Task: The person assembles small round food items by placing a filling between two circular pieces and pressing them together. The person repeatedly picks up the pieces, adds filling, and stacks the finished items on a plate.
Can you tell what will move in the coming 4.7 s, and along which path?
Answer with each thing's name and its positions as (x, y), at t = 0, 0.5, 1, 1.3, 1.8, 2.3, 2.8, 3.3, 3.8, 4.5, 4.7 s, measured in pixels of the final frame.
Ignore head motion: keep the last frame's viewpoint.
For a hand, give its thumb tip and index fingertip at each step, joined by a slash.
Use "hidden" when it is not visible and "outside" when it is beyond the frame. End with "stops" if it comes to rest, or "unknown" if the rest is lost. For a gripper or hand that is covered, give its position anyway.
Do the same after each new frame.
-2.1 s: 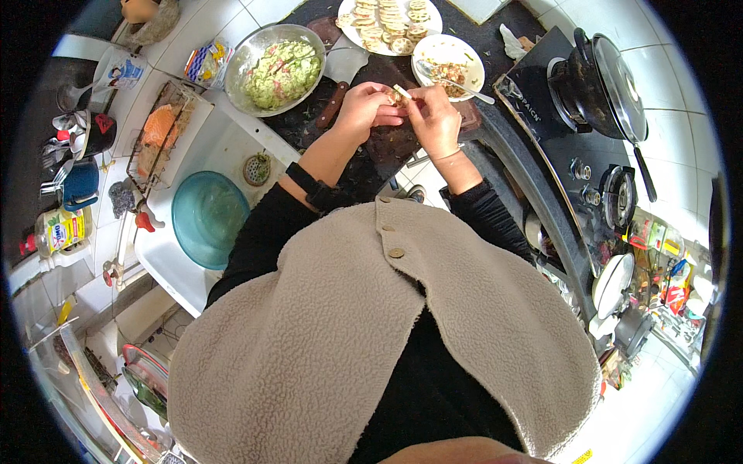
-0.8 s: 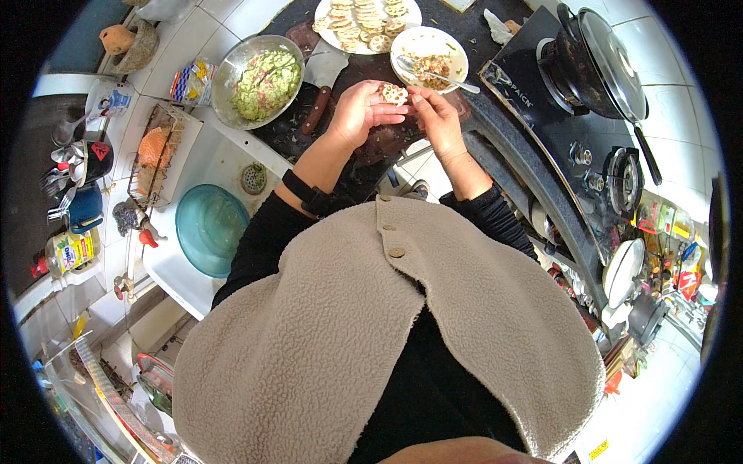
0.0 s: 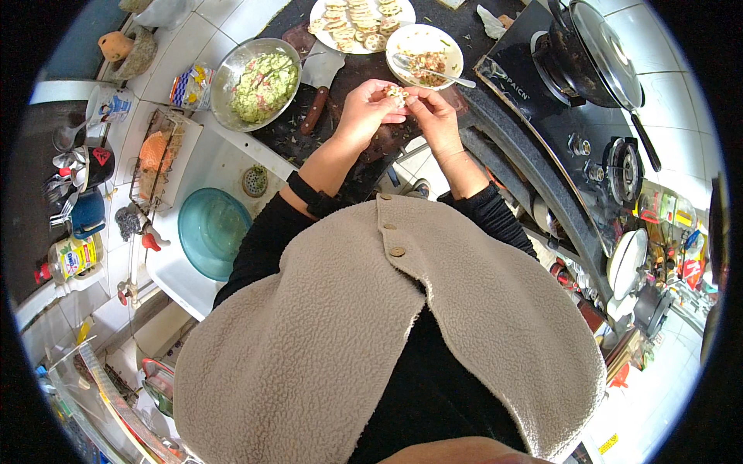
stuffed lotus root sandwich: (396, 95) (389, 87) outside (313, 9) stops
single lotus root slice: hidden hidden (366, 111) (366, 111) (366, 111) (366, 107) (365, 104) (358, 102) (365, 94) hidden hidden
metal spoon: (434, 73) (434, 73) (434, 73) (434, 73) (434, 73) (434, 73) (432, 73) (436, 72) (446, 83) (456, 63) (454, 58)
left hand: (398, 96)/(398, 90) (381, 84)/(389, 83) outside (312, 10)/(309, 14) (305, 3)/(304, 0) (372, 108)/(370, 101) (366, 105)/(364, 102) (350, 99)/(351, 95) (359, 92)/(360, 85) (337, 119)/(338, 115) (339, 113)/(340, 110)
right hand: (407, 100)/(405, 93) (432, 105)/(427, 97) (456, 124)/(450, 117) (469, 137)/(463, 130) (465, 139)/(460, 133) (447, 112)/(448, 103) (461, 82)/(460, 74) (463, 85)/(455, 74) (467, 94)/(461, 85) (480, 79)/(473, 72) (479, 74)/(473, 67)

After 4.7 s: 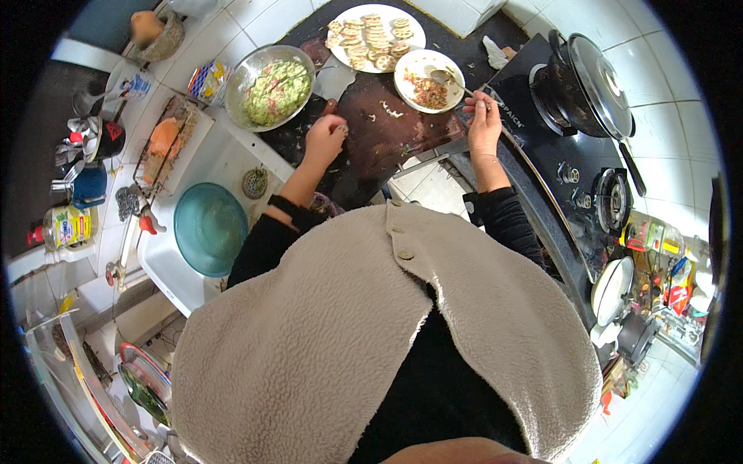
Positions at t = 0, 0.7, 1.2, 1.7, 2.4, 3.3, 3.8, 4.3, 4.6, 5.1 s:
metal spoon: (456, 84) (442, 91) (442, 91) (442, 91) (442, 91) (459, 83) (452, 91) (440, 77) (433, 99) (455, 90)
pale lotus root scraps: (391, 110) (393, 103) (350, 177) hidden hidden hidden hidden hidden hidden hidden
left hand: (344, 126)/(345, 123) (399, 119)/(399, 113) (346, 164)/(345, 163) (344, 212)/(348, 215) (306, 246)/(302, 236) (267, 127)/(275, 129) (297, 120)/(305, 125) (342, 125)/(347, 122) (339, 132)/(344, 127) (315, 125)/(317, 119)
right hand: (478, 100)/(473, 94) (471, 122)/(473, 115) (403, 128)/(398, 121) (347, 223)/(337, 221) (443, 142)/(456, 127) (478, 85)/(472, 81) (473, 105)/(470, 100) (452, 96)/(448, 86) (450, 110)/(445, 102) (473, 104)/(471, 99)

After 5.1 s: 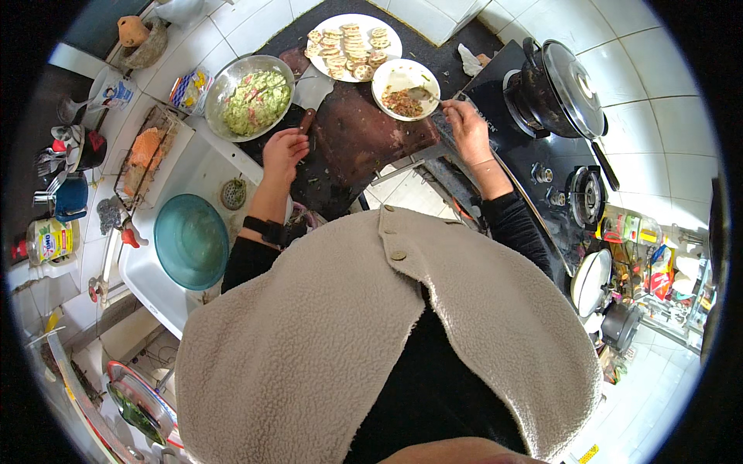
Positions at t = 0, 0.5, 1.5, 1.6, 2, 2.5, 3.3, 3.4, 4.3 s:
metal spoon: (432, 99) (434, 102) (425, 103) (422, 106) (422, 113) (421, 113) (429, 103) (428, 99) (306, 57)
minced meat filling: (402, 103) (402, 103) (395, 101) (396, 102) (401, 108) (397, 101) (392, 93) (393, 92) (265, 112)
left hand: (294, 135)/(295, 129) (314, 101)/(320, 99) (388, 112)/(380, 107) (390, 116)/(383, 112) (397, 118)/(391, 113) (397, 107)/(393, 104) (364, 87)/(361, 84) (367, 98)/(364, 94) (255, 128)/(263, 128)
right hand: (448, 112)/(446, 107) (450, 112)/(447, 106) (443, 119)/(438, 113) (442, 118)/(436, 113) (449, 115)/(437, 117) (449, 104)/(435, 109) (461, 102)/(446, 104) (463, 101)/(448, 102) (357, 68)/(344, 63)

